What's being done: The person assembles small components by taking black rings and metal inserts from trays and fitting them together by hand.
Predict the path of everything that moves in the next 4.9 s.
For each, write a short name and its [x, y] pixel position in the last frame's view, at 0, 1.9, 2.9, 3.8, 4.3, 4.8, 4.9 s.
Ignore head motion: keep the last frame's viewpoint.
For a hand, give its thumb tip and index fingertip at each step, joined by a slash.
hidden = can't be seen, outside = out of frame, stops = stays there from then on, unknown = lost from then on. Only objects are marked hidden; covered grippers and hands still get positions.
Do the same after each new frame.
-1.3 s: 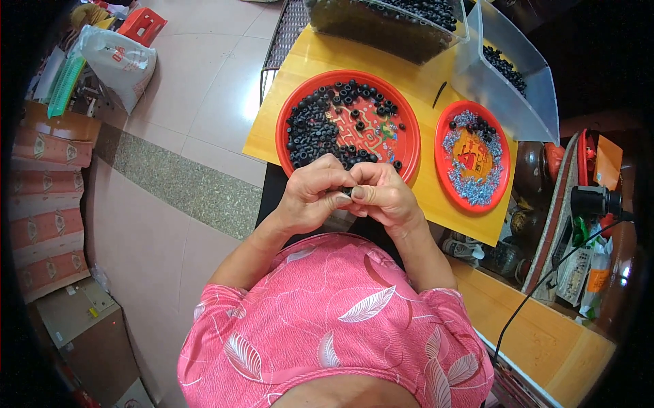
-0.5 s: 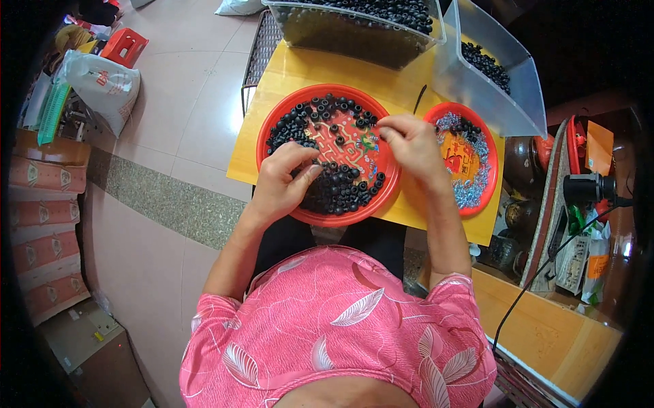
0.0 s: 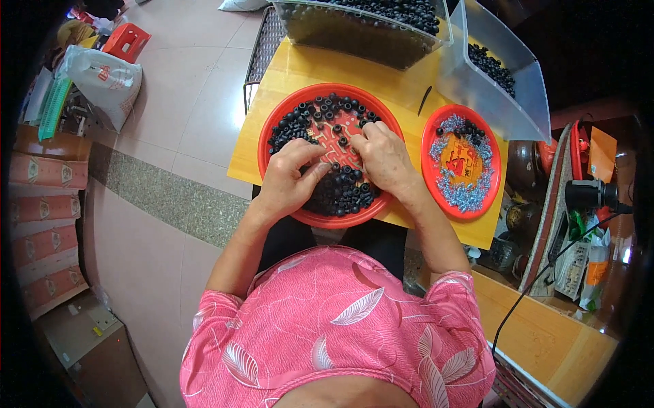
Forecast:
left hand: [328, 166]/[324, 154] [363, 156]/[363, 162] [364, 151]/[363, 162] [359, 154]/[359, 154] [361, 160]/[362, 155] [360, 153]/[361, 161] [356, 153]/[358, 162]
right hand: [362, 148]/[361, 146] [373, 153]/[367, 153] [373, 155]/[367, 152] [372, 152]/[367, 154] [370, 159]/[364, 161] [370, 161]/[373, 158] [369, 159]/[373, 157]

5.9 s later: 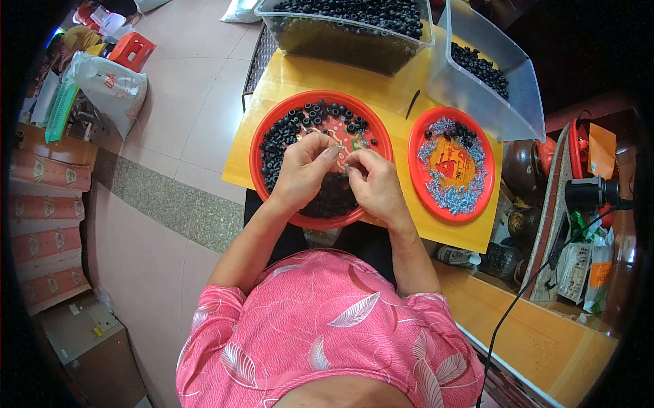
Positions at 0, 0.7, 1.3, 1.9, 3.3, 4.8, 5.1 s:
small metal insert: [346, 166] [348, 165] [352, 168] [361, 159] [300, 197] hidden hidden
left hand: [336, 149]/[337, 154] [343, 168]/[342, 166] [345, 167]/[342, 167] [327, 130]/[325, 122] [277, 192]/[291, 182] [279, 186]/[285, 174] [281, 185]/[286, 176]
right hand: [351, 163]/[350, 161] [354, 167]/[351, 166] [352, 173]/[351, 169] [366, 164]/[367, 163] [308, 201]/[311, 194] [318, 145]/[313, 142] [314, 143]/[314, 140]

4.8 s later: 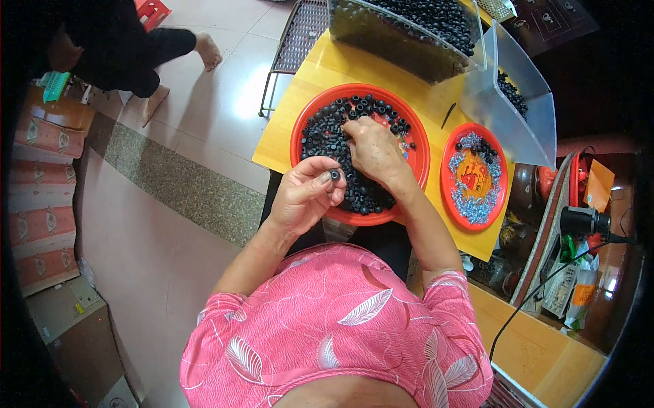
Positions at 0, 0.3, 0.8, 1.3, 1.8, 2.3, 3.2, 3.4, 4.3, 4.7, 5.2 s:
black plastic ring: [334, 174] [335, 175] [346, 180] [352, 188] [355, 192] [359, 197] [497, 99] hidden hidden hidden hidden
black plastic ring: hidden hidden hidden hidden hidden hidden hidden hidden [340, 147] [338, 160] [347, 173]
left hand: [327, 176]/[334, 166] [330, 177]/[335, 167] [339, 181]/[342, 169] [349, 192]/[350, 176] [352, 198]/[354, 182] [357, 203]/[359, 191] [350, 190]/[350, 178] [350, 170]/[352, 158] [333, 146]/[342, 134] [330, 161]/[340, 149] [340, 174]/[346, 162]
right hand: [358, 139]/[352, 135] [358, 137]/[358, 134] [370, 183]/[370, 174] [370, 187]/[367, 182] [367, 189]/[366, 183] [373, 195]/[367, 188] [503, 109]/[491, 99] [494, 107]/[484, 100] [375, 138]/[377, 136] [382, 140]/[382, 135] [357, 180]/[354, 171]

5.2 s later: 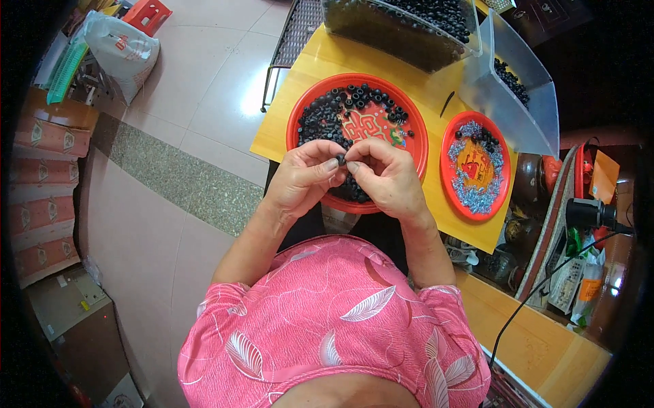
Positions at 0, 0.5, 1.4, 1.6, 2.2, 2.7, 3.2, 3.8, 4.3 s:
black plastic ring: [340, 159] [342, 165] [335, 153] [339, 156] [351, 167] [352, 173] [352, 184] [360, 164] hidden
small black plastic plug: hidden hidden [363, 129] [368, 143] [362, 168] [358, 174] hidden hidden hidden
left hand: [334, 161]/[340, 149] [336, 169]/[341, 156] [330, 157]/[335, 142] [333, 160]/[339, 146] [346, 171]/[350, 157] [351, 179]/[354, 167] [354, 192]/[357, 178] [343, 180]/[346, 159] [327, 145]/[331, 134]
right hand: [352, 166]/[348, 157] [355, 160]/[355, 153] [366, 128]/[364, 125] [374, 141]/[367, 137] [367, 169]/[363, 161] [363, 176]/[362, 169] [369, 185]/[355, 183] [371, 167]/[360, 165] [407, 131]/[405, 127]

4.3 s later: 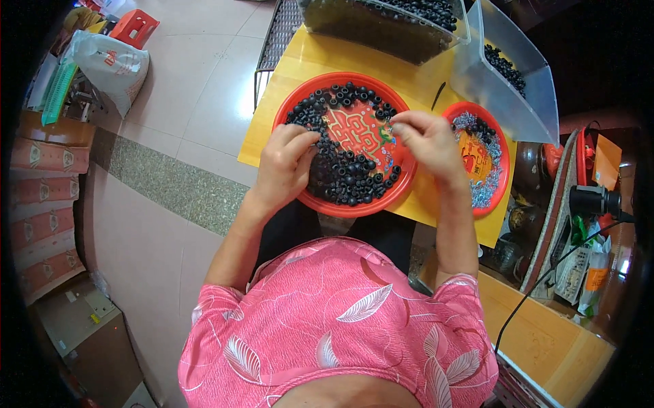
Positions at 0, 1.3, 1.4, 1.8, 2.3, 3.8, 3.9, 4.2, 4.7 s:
black plastic ring: hidden hidden hidden hidden [321, 159] [334, 181] [334, 180] [318, 173] [320, 172]
left hand: [314, 149]/[317, 137] [334, 114]/[340, 106] [332, 108]/[338, 100] [332, 111]/[338, 103] [312, 158]/[321, 147] [328, 183]/[333, 171] [327, 184]/[333, 172] [313, 177]/[318, 164] unknown
right hand: [396, 129]/[394, 124] [376, 154]/[377, 148] [377, 156]/[378, 152] [370, 159]/[371, 154] [358, 165]/[358, 160] [339, 184]/[339, 175] [339, 183]/[339, 175] [345, 137]/[343, 132] [338, 134]/[328, 132]

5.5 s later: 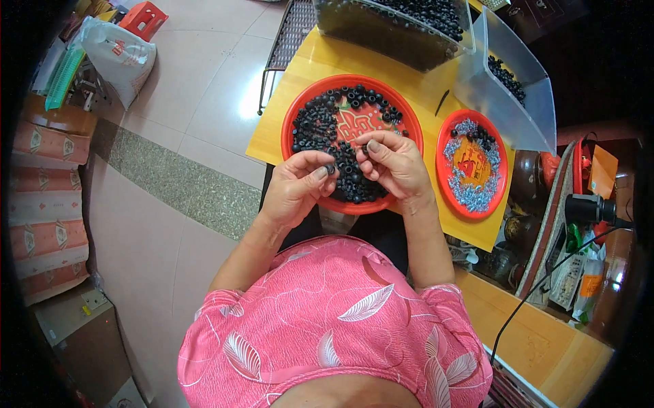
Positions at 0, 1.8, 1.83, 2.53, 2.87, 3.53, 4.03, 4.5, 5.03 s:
black plastic ring: [330, 168] [347, 191] [347, 190] hidden hidden hidden hidden hidden hidden
left hand: [322, 170]/[328, 159] [350, 196]/[353, 187] [351, 196]/[353, 186] [301, 130]/[306, 120] [306, 133]/[309, 123] [370, 139]/[373, 137] [373, 149]/[376, 143] [377, 149]/[380, 144] [364, 150]/[363, 146]
right hand: [371, 145]/[360, 139] [355, 192]/[346, 189] [355, 192]/[346, 188] [441, 115]/[438, 110] [404, 138]/[403, 133] [386, 150]/[384, 141] [380, 149]/[376, 149] [381, 149]/[378, 149] [376, 146]/[370, 152]

